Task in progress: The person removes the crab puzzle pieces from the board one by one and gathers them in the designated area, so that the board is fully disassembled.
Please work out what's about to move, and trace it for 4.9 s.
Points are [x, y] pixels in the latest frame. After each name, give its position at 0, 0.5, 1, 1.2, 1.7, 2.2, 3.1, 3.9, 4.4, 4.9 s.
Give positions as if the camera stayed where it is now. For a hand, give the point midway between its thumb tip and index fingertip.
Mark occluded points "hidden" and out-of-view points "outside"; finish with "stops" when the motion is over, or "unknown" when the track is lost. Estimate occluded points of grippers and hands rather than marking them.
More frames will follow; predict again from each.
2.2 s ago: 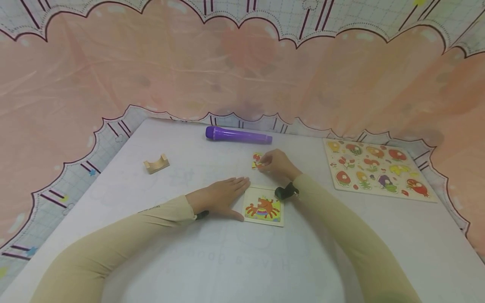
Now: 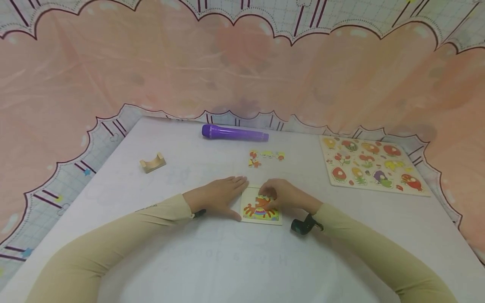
crab puzzle piece with orange body: [261, 201] [261, 201] [261, 201] [261, 201] [262, 201] [264, 194] [269, 165] stops
right hand: [256, 202] [255, 201] [254, 202] [255, 201] [254, 202] [260, 192] [266, 164] [265, 165] [266, 174] [266, 202]

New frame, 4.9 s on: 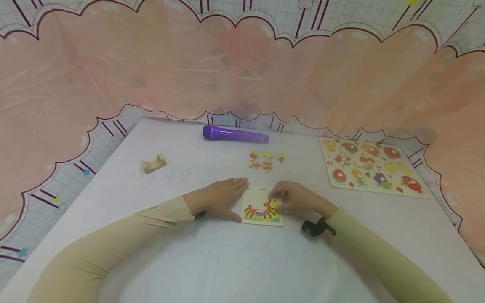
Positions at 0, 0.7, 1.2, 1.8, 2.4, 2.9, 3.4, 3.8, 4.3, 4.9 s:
yellow and orange crab puzzle piece: [273, 204] [273, 204] [273, 204] [273, 204] [273, 204] [273, 204] [274, 203] [276, 189] [283, 170] [281, 166]
right hand: [267, 203] [265, 207] [267, 206] [267, 206] [266, 206] [266, 205] [268, 206] [273, 191] [281, 171] [279, 168]

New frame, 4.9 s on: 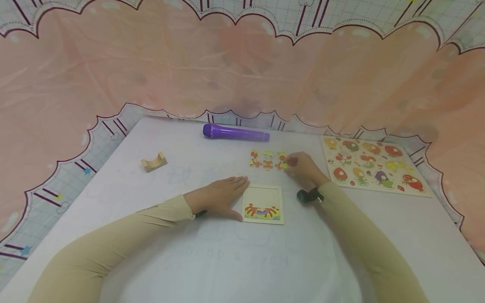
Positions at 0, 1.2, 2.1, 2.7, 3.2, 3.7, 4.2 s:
crab puzzle corner piece with orange legs: [251, 211] [251, 211] [251, 211] [251, 210] [252, 211] [251, 212] [257, 191]
right hand: [280, 167] [261, 192] [248, 211] [248, 212] [247, 212] [247, 213] [252, 193]

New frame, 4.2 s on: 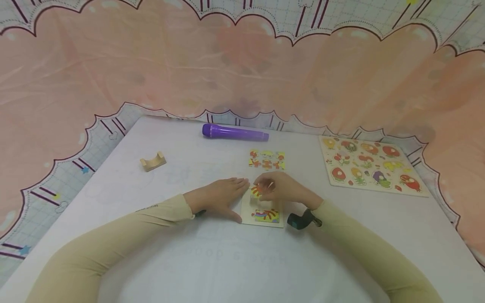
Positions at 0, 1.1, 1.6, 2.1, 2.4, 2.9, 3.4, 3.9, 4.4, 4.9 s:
crab puzzle corner piece with orange legs: [256, 191] [254, 172] stops
crab puzzle piece with rainbow stripes: [261, 216] [261, 216] [261, 216] [261, 216] [261, 216] [261, 216] [261, 216] [260, 216] [260, 215] [263, 207]
right hand: [252, 192] [252, 175] unknown

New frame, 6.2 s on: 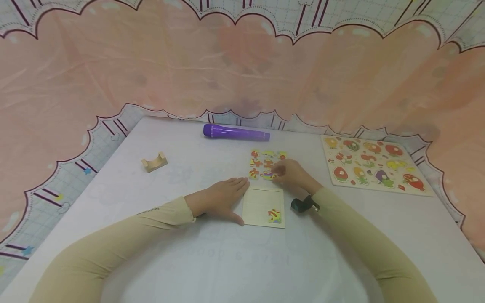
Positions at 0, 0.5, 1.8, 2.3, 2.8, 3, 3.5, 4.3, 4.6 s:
right hand: [267, 176] [267, 176] [270, 177] [271, 177] [271, 177] [271, 177] [272, 177] [268, 215] [268, 219]

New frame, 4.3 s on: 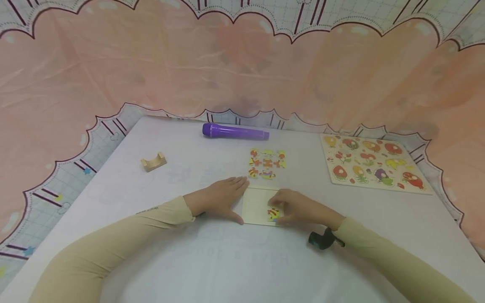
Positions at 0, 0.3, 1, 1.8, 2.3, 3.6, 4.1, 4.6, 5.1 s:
crab puzzle corner piece with legs and blue spot: [274, 215] [274, 215] [274, 215] [273, 214] [272, 213] [286, 174] stops
right hand: [267, 214] [267, 218] [267, 215] [265, 215] [265, 215] [281, 175] stops

